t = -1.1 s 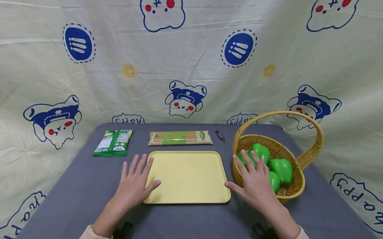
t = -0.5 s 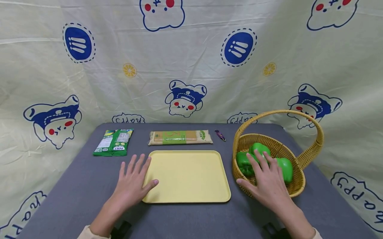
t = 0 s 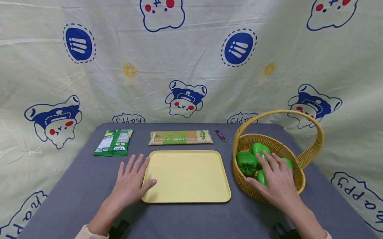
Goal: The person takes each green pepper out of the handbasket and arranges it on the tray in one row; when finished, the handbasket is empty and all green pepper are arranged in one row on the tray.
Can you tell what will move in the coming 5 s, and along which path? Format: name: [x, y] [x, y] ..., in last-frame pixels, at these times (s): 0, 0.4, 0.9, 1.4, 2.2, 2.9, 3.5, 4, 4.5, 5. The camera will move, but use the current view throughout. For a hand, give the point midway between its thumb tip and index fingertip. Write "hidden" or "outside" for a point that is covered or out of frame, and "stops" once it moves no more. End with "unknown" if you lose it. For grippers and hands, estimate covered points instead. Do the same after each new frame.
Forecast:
left hand: [160, 168] [159, 168] [158, 168] [156, 169] [156, 172] [155, 174] unknown
right hand: [256, 165] [262, 165] [268, 166] [271, 168] [273, 170] [273, 172] [272, 173] [270, 172] [269, 170] [267, 169]

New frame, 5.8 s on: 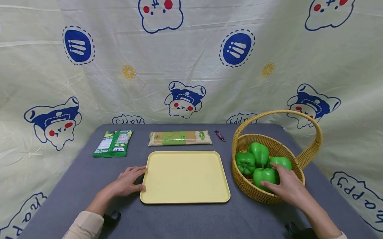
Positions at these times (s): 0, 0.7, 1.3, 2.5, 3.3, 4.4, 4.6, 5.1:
green bell pepper: [264, 179] [263, 179] [263, 177] [259, 170] [241, 165] [205, 163] [199, 163] [188, 165]
right hand: [269, 171] [268, 172] [268, 171] [265, 163] [247, 161] [212, 159] [206, 159] [195, 161]

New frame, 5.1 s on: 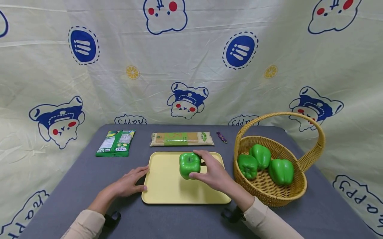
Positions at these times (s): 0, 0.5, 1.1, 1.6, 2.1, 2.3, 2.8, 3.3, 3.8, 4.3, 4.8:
green bell pepper: [190, 166] [181, 168] [173, 172] [167, 173] [162, 173] [160, 173] [156, 173] stops
right hand: [198, 162] [189, 164] [181, 167] [176, 168] [171, 168] [168, 168] [164, 168] [162, 169] [165, 167] [179, 162] [201, 158]

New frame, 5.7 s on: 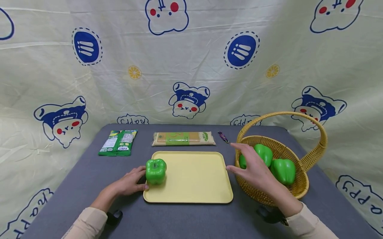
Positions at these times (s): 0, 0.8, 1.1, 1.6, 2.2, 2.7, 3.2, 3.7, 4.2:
right hand: [235, 155] [251, 156] [253, 159] [254, 161] [252, 162] [252, 165] stops

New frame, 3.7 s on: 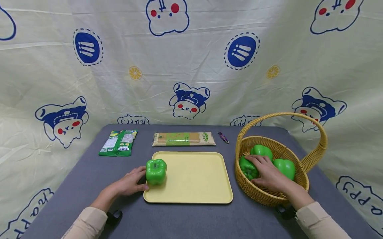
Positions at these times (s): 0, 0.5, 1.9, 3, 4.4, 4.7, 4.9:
green bell pepper: [249, 167] [249, 168] [249, 165] [249, 164] [254, 159] [250, 158] [247, 159]
right hand: [254, 167] [254, 167] [255, 160] [256, 161] [262, 157] [258, 157] [255, 158]

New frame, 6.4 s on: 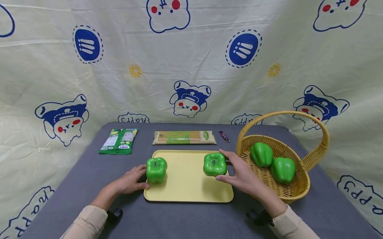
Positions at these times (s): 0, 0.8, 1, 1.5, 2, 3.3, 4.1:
green bell pepper: [215, 165] [198, 170] [194, 171] [187, 171] [183, 170] hidden [176, 169]
right hand: [223, 163] [206, 166] [203, 167] [197, 167] [192, 166] unknown

